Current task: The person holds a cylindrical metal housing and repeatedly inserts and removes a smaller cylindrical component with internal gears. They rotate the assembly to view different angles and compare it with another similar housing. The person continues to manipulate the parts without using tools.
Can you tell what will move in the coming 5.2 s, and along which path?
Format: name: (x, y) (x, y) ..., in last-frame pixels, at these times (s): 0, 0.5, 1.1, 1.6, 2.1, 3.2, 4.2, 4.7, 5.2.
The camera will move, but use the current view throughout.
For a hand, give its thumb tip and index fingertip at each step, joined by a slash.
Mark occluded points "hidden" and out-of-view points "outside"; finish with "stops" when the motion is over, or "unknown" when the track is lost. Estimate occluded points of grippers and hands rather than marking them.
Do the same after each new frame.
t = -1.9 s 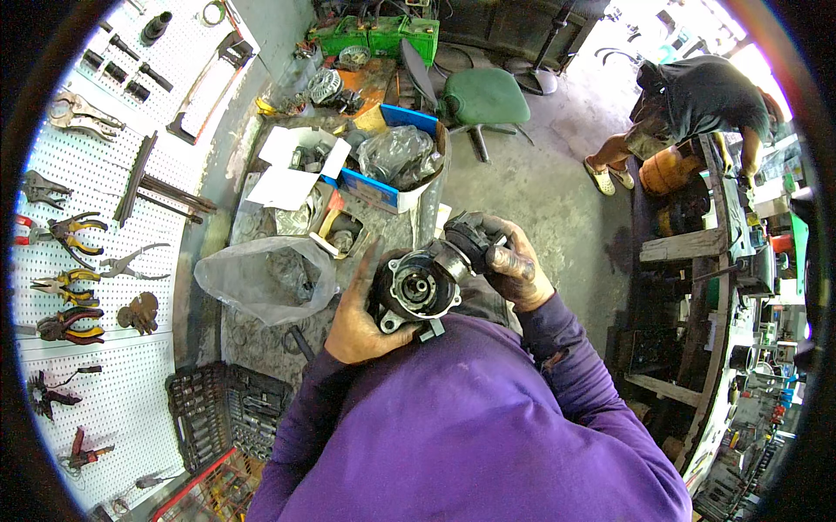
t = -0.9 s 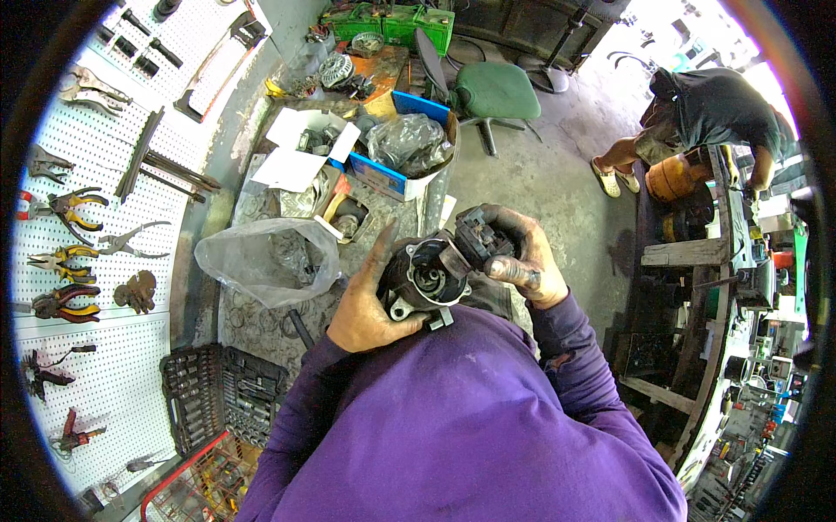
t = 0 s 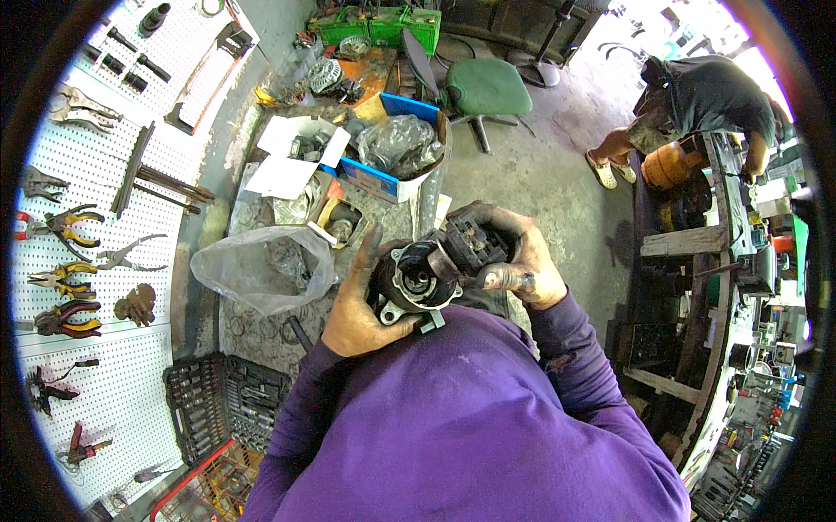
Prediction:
cylindrical metal housing with mounting ears: (414, 283) (407, 282) (400, 283) (401, 284) (402, 280) (405, 282) (397, 288) (396, 287) (403, 273)
black cylindrical geared component: (469, 249) (454, 254) (442, 264) (443, 264) (452, 259) (468, 252) (441, 273) (441, 271) (475, 228)
left hand: (420, 323)/(373, 220) (421, 316)/(374, 209) (422, 317)/(373, 210) (420, 317)/(374, 211) (423, 315)/(371, 212) (418, 318)/(364, 216) (418, 322)/(362, 218) (415, 322)/(367, 220) (404, 311)/(374, 220)
right hand: (479, 297)/(456, 222) (451, 303)/(443, 228) (442, 312)/(430, 233) (445, 306)/(428, 230) (448, 304)/(440, 225) (466, 300)/(461, 219) (444, 314)/(424, 236) (444, 311)/(426, 235) (500, 253)/(465, 201)

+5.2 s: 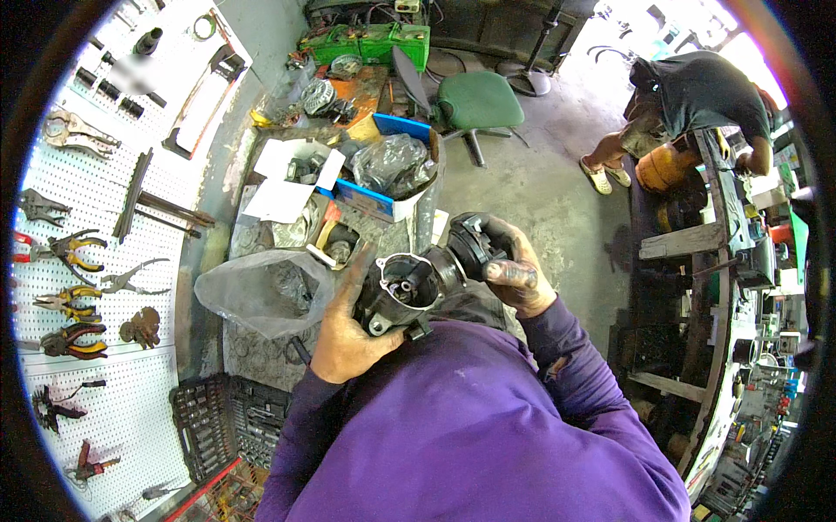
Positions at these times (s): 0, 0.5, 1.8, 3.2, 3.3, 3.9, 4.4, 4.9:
cylindrical metal housing with mounting ears: (398, 295) (408, 300) (372, 296) hidden hidden hidden hidden hidden
black cylindrical geared component: (466, 249) (462, 250) (484, 254) (420, 235) (422, 236) (416, 248) (419, 253) (422, 243)
left hand: (402, 331)/(369, 245) (414, 339)/(385, 254) (373, 309)/(352, 277) (388, 238)/(397, 217) (388, 232)/(397, 211) (390, 260)/(388, 212) (386, 275)/(390, 224) (393, 263)/(396, 225)
right hand: (490, 274)/(456, 223) (507, 238)/(455, 218) (524, 239)/(465, 239) (445, 215)/(417, 213) (436, 212)/(412, 217) (449, 246)/(428, 204) (453, 250)/(440, 226) (450, 260)/(440, 224)

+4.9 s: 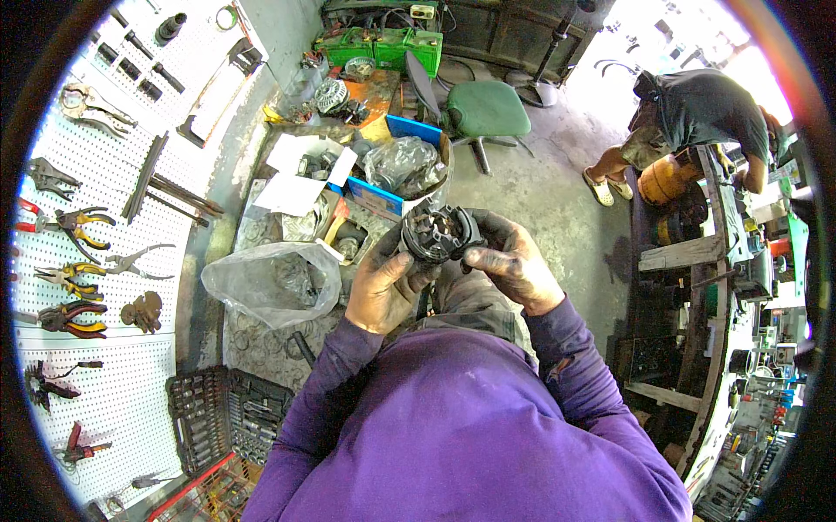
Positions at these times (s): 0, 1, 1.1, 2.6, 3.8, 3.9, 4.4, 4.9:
black cylindrical geared component: (436, 236) (437, 235) (438, 235) (445, 224) (421, 199) stops
left hand: (407, 255)/(411, 219) (412, 244)/(418, 232) (412, 245)/(418, 232) (419, 233)/(431, 224) (432, 225)/(424, 197) stops
right hand: (464, 252)/(454, 219) (466, 223)/(455, 221) (466, 224)/(455, 222) (454, 236)/(437, 200) (427, 203)/(418, 184) (430, 201)/(421, 180) (424, 205)/(417, 173) (422, 208)/(412, 181)

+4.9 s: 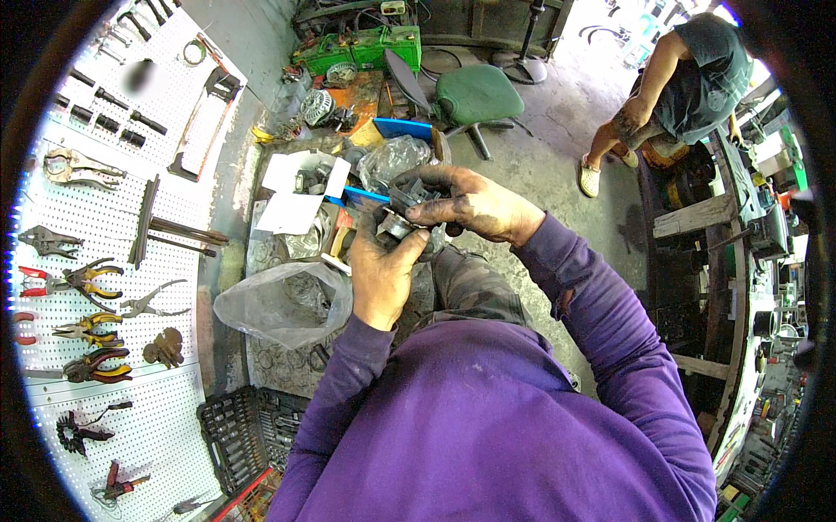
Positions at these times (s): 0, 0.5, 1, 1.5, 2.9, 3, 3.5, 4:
black cylindrical geared component: (409, 211) (410, 213) (408, 234) (430, 255) (444, 248) (444, 248) stops
left hand: (424, 232)/(410, 202) (424, 233)/(400, 198) (443, 268)/(373, 196) (431, 275)/(371, 214) (450, 275)/(420, 230) (448, 275)/(421, 232) (447, 270)/(420, 235) (452, 267)/(428, 244)
right hand: (411, 218)/(400, 189) (411, 216)/(397, 181) (422, 279)/(399, 159) (433, 301)/(432, 176) (455, 283)/(439, 209) (456, 279)/(438, 209) (465, 242)/(436, 228) (470, 234)/(441, 234)

